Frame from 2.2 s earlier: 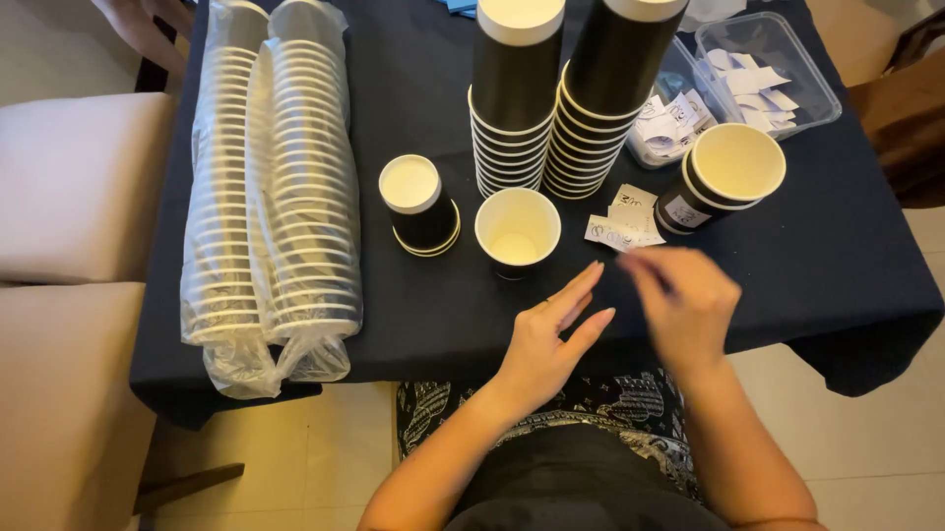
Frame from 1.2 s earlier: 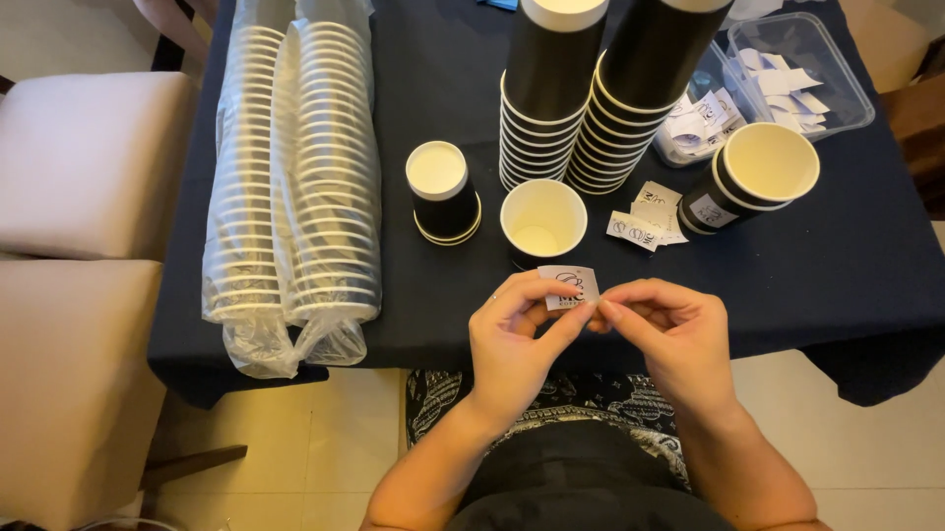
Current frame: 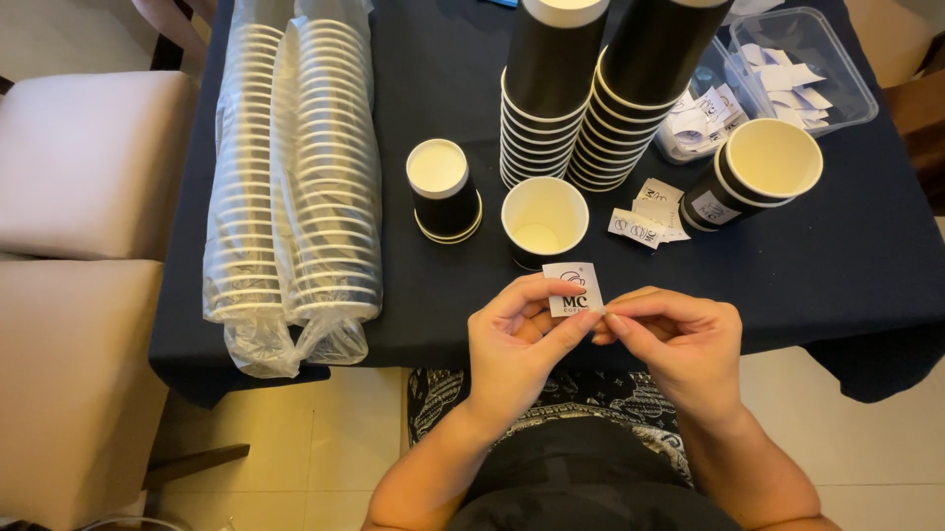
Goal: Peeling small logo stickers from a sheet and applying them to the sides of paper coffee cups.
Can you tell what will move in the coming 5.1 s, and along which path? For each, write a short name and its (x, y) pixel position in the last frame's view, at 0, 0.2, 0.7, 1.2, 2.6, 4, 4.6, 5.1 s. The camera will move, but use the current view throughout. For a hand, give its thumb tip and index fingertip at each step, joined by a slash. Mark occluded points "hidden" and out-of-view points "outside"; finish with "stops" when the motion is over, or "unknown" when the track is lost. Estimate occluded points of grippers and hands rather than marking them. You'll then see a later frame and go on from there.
black paper cup: (543, 224) (543, 224) (543, 224) (543, 224) (543, 224) (533, 247) (545, 275) (551, 267)
white MC logo sticker: (573, 289) (573, 289) (573, 291) (584, 291) (658, 225) (625, 241) (666, 224) (609, 286)
left hand: (598, 318)/(581, 291) (596, 317)/(580, 293) (596, 321)/(581, 294) (604, 321)/(594, 293) (649, 252)/(623, 222) (560, 263)/(510, 216) (558, 311)/(561, 245) (523, 273)/(503, 219)
right hand: (601, 322)/(603, 319) (602, 322)/(605, 319) (602, 323)/(602, 323) (605, 321)/(606, 321) (860, 124)/(870, 108) (601, 300)/(657, 245) (612, 320)/(670, 248) (628, 276)/(629, 276)

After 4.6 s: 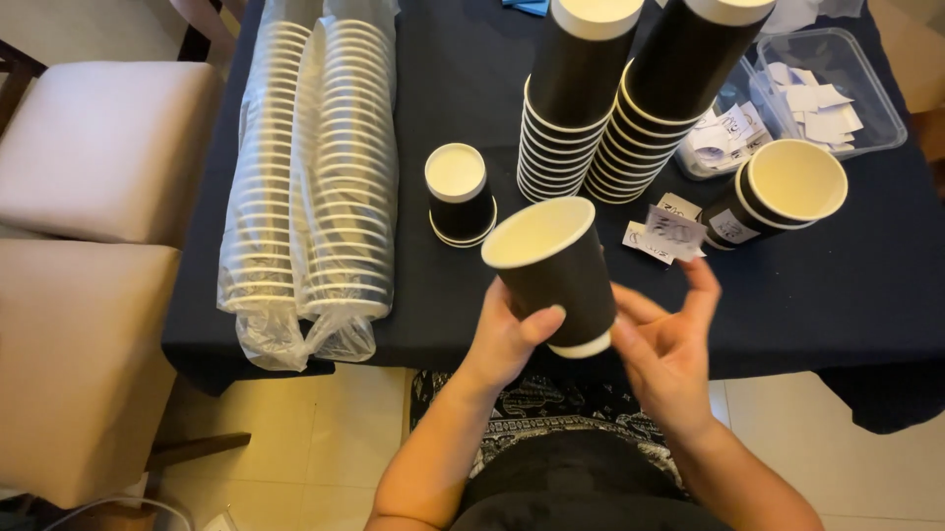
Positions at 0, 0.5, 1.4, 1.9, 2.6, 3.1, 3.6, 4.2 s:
black paper cup: (554, 276) (559, 268) (571, 277) (580, 287) (885, 141) (799, 160) stops
white MC logo sticker: (675, 233) (616, 290) (583, 297) (581, 301) (797, 177) hidden hidden hidden
white MC logo sticker: hidden hidden hidden hidden hidden (647, 239) (629, 250) (597, 275)
left hand: (564, 311)/(571, 248) (532, 272)/(515, 220) (565, 285)/(531, 227) (556, 290)/(543, 235) (658, 284)/(656, 230) (643, 245)/(652, 248) (617, 241)/(625, 255) (617, 296)/(604, 259)
right hand: (617, 324)/(677, 257) (635, 281)/(636, 282) (594, 288)/(602, 292) (583, 297)/(625, 293) (824, 180)/outside (779, 209)/outside (654, 273)/(653, 269) (625, 298)/(625, 293)

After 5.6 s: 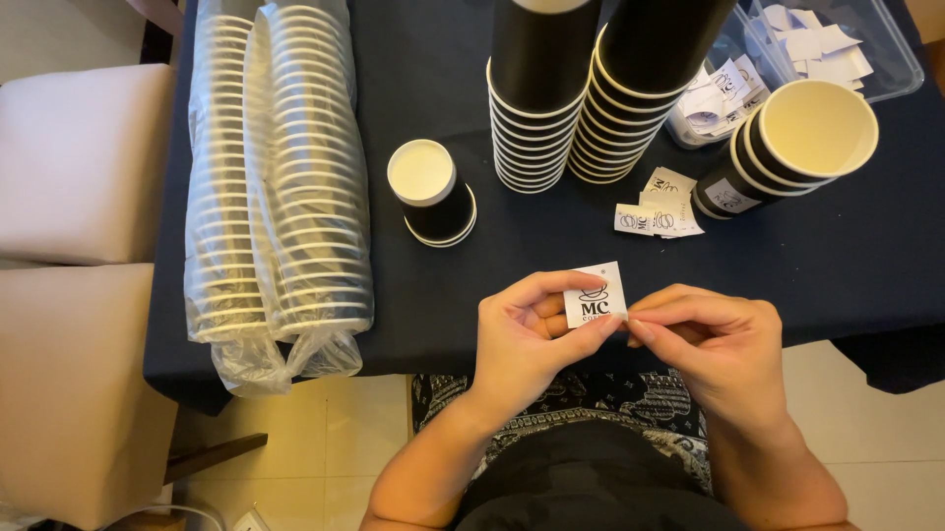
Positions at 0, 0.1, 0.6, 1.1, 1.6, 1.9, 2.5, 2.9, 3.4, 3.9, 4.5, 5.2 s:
black paper cup: (430, 189) (430, 189) (430, 189) (430, 189) (430, 189) (430, 189) (430, 189) (430, 189) (430, 189) (421, 175) (525, 211) (568, 328)
black paper cup: (443, 242) (443, 242) (443, 242) (443, 242) (443, 242) (443, 242) (443, 242) (443, 242) (443, 242) (446, 227) (450, 208) (443, 208)
white MC logo sticker: (594, 295) (593, 295) (594, 296) (593, 296) (626, 292) (609, 278) (614, 224) (626, 234) (565, 247) (370, 92) (679, 74) (578, 203)
left hand: (613, 325)/(601, 287) (614, 327)/(601, 289) (612, 328)/(600, 290) (611, 327)/(599, 289) (617, 319)/(621, 298) (586, 276)/(586, 279) (604, 262)/(571, 224) (627, 273)/(600, 255) (478, 225)/(362, 201) (445, 191)/(391, 159) (485, 248)/(433, 186) (587, 394)/(503, 275)
right hand: (631, 331)/(631, 325) (630, 331)/(630, 325) (631, 332)/(631, 327) (634, 329)/(631, 327) (628, 321)/(627, 316) (664, 290)/(669, 292) (884, 81)/(889, 65) (673, 276)/(675, 250) (588, 254)/(591, 244) (387, 184)/(399, 107) (556, 213)/(678, 97) (579, 255)/(583, 230)

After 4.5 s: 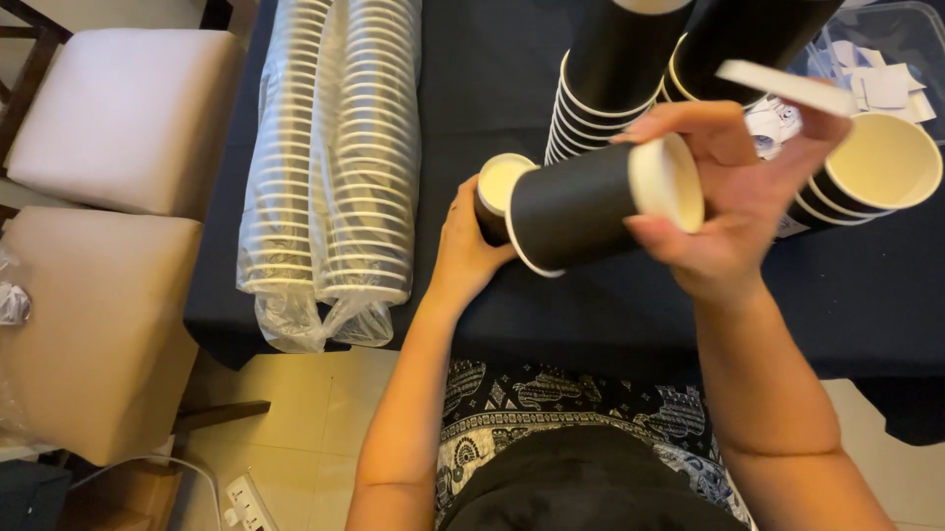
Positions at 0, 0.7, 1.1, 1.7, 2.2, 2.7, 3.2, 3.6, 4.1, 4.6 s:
black paper cup: (598, 204) (606, 329) (601, 296) (603, 301) (601, 300) (614, 296) (747, 258) outside (887, 156) (887, 156)
white MC logo sticker: (786, 86) (629, 210) (746, 304) (615, 328) (615, 324) (619, 316) (747, 229) (867, 148) hidden hidden
white MC logo sticker: hidden hidden hidden hidden hidden hidden hidden (680, 225) (680, 225) (590, 256)
left hand: (533, 241)/(490, 176) (629, 388)/(564, 263) (602, 310)/(550, 220) (566, 314)/(536, 209) (610, 308)/(539, 219) (599, 300)/(555, 220) (660, 369)/(637, 227) (553, 216)/(462, 188) (548, 218)/(462, 157) (613, 271)/(616, 243)
right hand: (632, 207)/(785, 105) (624, 260)/(629, 237) (767, 284)/(748, 285) (631, 316)/(649, 328) (630, 313)/(652, 327) (626, 336)/(671, 311) (757, 328)/(832, 162) (882, 156)/outside (677, 256)/(690, 221) (594, 280)/(600, 272)

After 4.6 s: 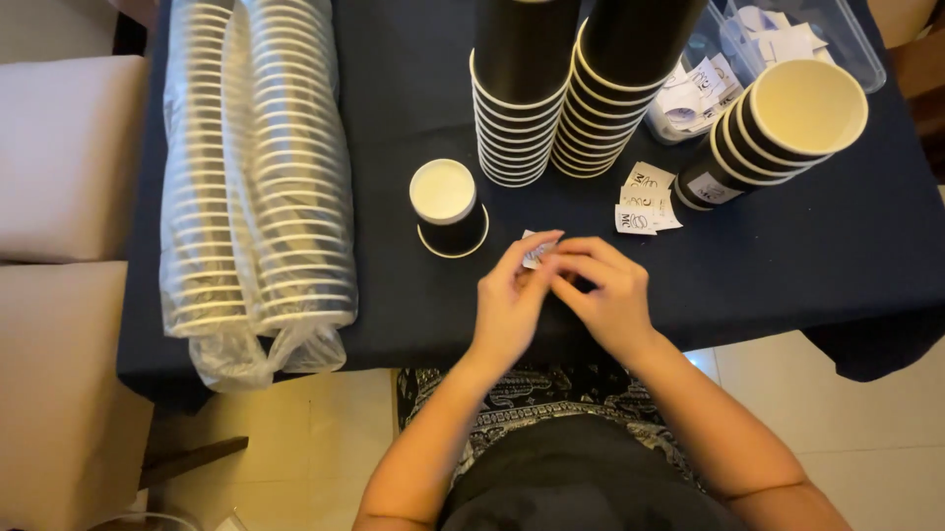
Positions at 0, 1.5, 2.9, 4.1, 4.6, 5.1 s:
black paper cup: (447, 207) (447, 207) (447, 207) (447, 207) (447, 207) (559, 259)
white MC logo sticker: (536, 249) (529, 263) (543, 270) (587, 257) (622, 251) (666, 174)
left hand: (558, 262)/(557, 233) (551, 275)/(546, 256) (552, 270)/(543, 275) (584, 286)/(554, 262) (489, 218)/(374, 149) (506, 254)/(511, 235)
right hand: (543, 272)/(547, 265) (562, 271)/(557, 271) (563, 283)/(559, 282) (745, 230)/(720, 221) (641, 249)/(640, 239) (547, 313)/(653, 193)

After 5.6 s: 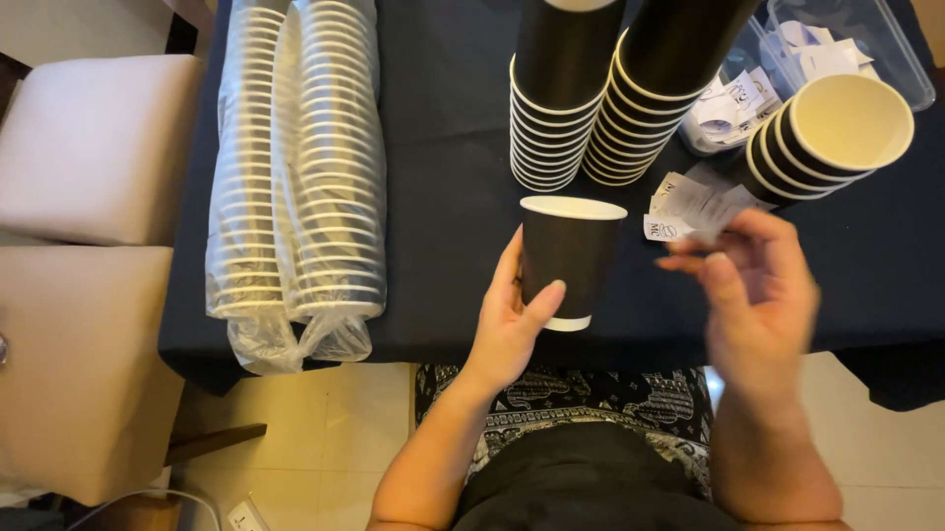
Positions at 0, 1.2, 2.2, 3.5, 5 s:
black paper cup: (569, 260) (580, 273) (576, 281) (599, 292) (622, 290)
white MC logo sticker: (719, 211) (595, 288) (582, 288) (609, 308) (634, 327)
left hand: (559, 287)/(531, 222) (579, 291)/(555, 230) (531, 289)/(541, 240) (560, 304)/(554, 247) (581, 319)/(569, 242)
right hand: (716, 265)/(730, 222) (596, 282)/(617, 285) (588, 284)/(639, 297) (617, 278)/(672, 281) (607, 328)/(664, 207)

